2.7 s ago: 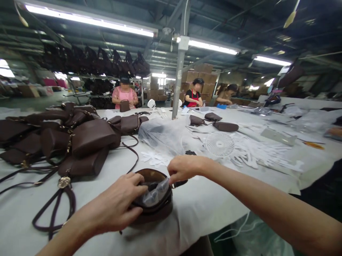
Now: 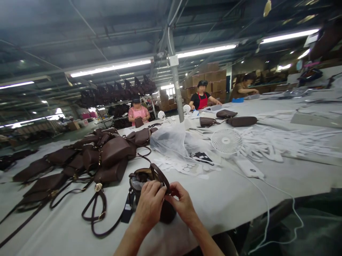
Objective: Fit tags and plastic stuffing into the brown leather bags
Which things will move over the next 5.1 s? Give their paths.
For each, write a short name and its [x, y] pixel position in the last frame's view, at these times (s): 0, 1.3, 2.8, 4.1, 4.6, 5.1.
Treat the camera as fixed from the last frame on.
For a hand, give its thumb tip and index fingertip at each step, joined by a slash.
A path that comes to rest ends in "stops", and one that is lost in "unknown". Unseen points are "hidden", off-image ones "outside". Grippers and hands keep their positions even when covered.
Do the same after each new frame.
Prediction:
brown leather bag: [153, 193] [161, 192] [165, 196] [163, 210] [167, 207] [165, 206]
left hand: [162, 196]/[167, 190] [160, 182]/[163, 178] [156, 196]/[155, 187] [160, 205]/[164, 190] [164, 197]/[169, 190] [165, 191]/[170, 191]
right hand: [165, 196]/[167, 193] [172, 193]/[176, 190] [182, 182]/[174, 179] [159, 195]/[160, 197] [166, 197]/[163, 198] [160, 193]/[160, 199]

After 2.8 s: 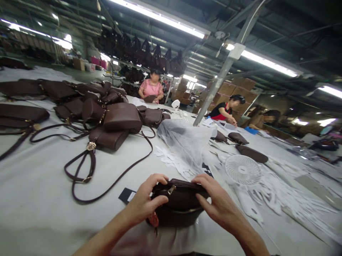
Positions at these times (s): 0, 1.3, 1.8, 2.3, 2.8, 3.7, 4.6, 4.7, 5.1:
brown leather bag: [176, 203] [175, 223] [179, 222] [177, 220] [183, 218] [189, 215] [191, 212] [191, 211] [180, 212]
left hand: [165, 198]/[167, 187] [171, 215]/[179, 198] [177, 206]/[185, 201] [180, 200]/[184, 201] [176, 205]/[176, 196] [180, 203]/[181, 202] [188, 215]/[185, 193] [190, 216]/[190, 196] [175, 210]/[184, 190]
right hand: [200, 196]/[191, 188] [174, 202]/[173, 204] [182, 210]/[177, 208] [178, 202]/[176, 210] [173, 203]/[168, 206] [200, 196]/[200, 205] [197, 198]/[199, 209] [196, 200]/[198, 211] [189, 192]/[191, 205]

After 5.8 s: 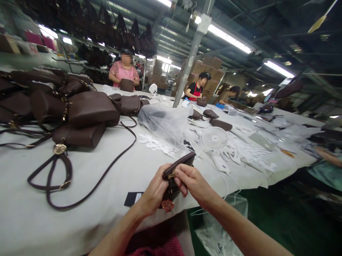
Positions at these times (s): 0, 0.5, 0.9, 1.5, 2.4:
left hand: [166, 181]/[174, 167] [173, 182]/[171, 164] [174, 180]/[174, 168] [171, 180]/[172, 169] [171, 179]/[173, 177]
right hand: [171, 170]/[177, 182] [178, 166]/[175, 164] [169, 176]/[172, 176] [170, 178]/[165, 176] [182, 170]/[179, 171]

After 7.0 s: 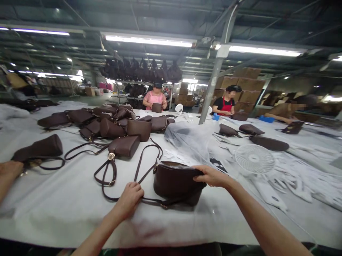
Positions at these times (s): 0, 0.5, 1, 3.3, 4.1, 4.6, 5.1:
brown leather bag: [178, 185] [178, 183] [154, 179] [168, 180] [168, 180] [168, 180] [170, 184]
black hang tag: hidden hidden hidden hidden [215, 164] [161, 233] [156, 209]
left hand: [141, 198]/[143, 200] [151, 133]/[151, 135] [155, 120]/[156, 121] unknown
right hand: [195, 180]/[187, 178] [191, 178]/[192, 179] [169, 181]/[167, 172] unknown

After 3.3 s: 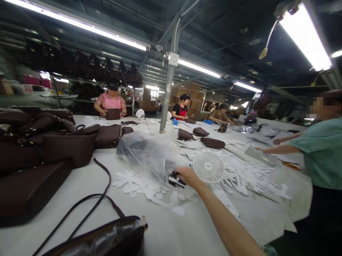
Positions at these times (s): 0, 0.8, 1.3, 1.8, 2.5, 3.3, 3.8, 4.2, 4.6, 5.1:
brown leather bag: [104, 243] [104, 243] [104, 243] outside outside outside hidden hidden hidden hidden
black hang tag: hidden [163, 255] hidden hidden outside hidden hidden hidden hidden outside

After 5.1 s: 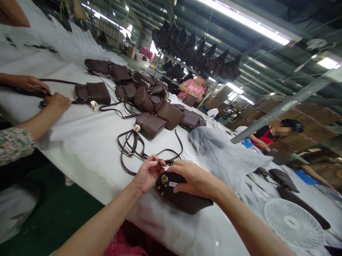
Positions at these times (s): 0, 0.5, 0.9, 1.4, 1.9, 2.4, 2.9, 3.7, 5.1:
brown leather bag: [183, 193] [183, 193] [183, 193] [183, 193] [183, 193] [198, 193] [206, 203] [210, 202] hidden
black hang tag: [175, 184] [165, 159] [158, 159] [156, 159] [155, 163] [156, 172] [159, 169] [126, 194] [182, 221]
left hand: [159, 164]/[157, 162] [154, 159]/[154, 160] [148, 154]/[149, 157] [149, 154]/[147, 156] [158, 158]/[150, 163] [150, 175]/[156, 166] [156, 176]/[157, 171] [123, 204]/[122, 202] [226, 166]/[221, 163]
right hand: [173, 186]/[167, 177] [179, 164]/[173, 162] [173, 164]/[165, 162] [172, 166]/[163, 165] [161, 165]/[160, 167] [184, 174]/[183, 155] [185, 177]/[185, 161] [185, 179]/[183, 167] [225, 127]/[225, 110]

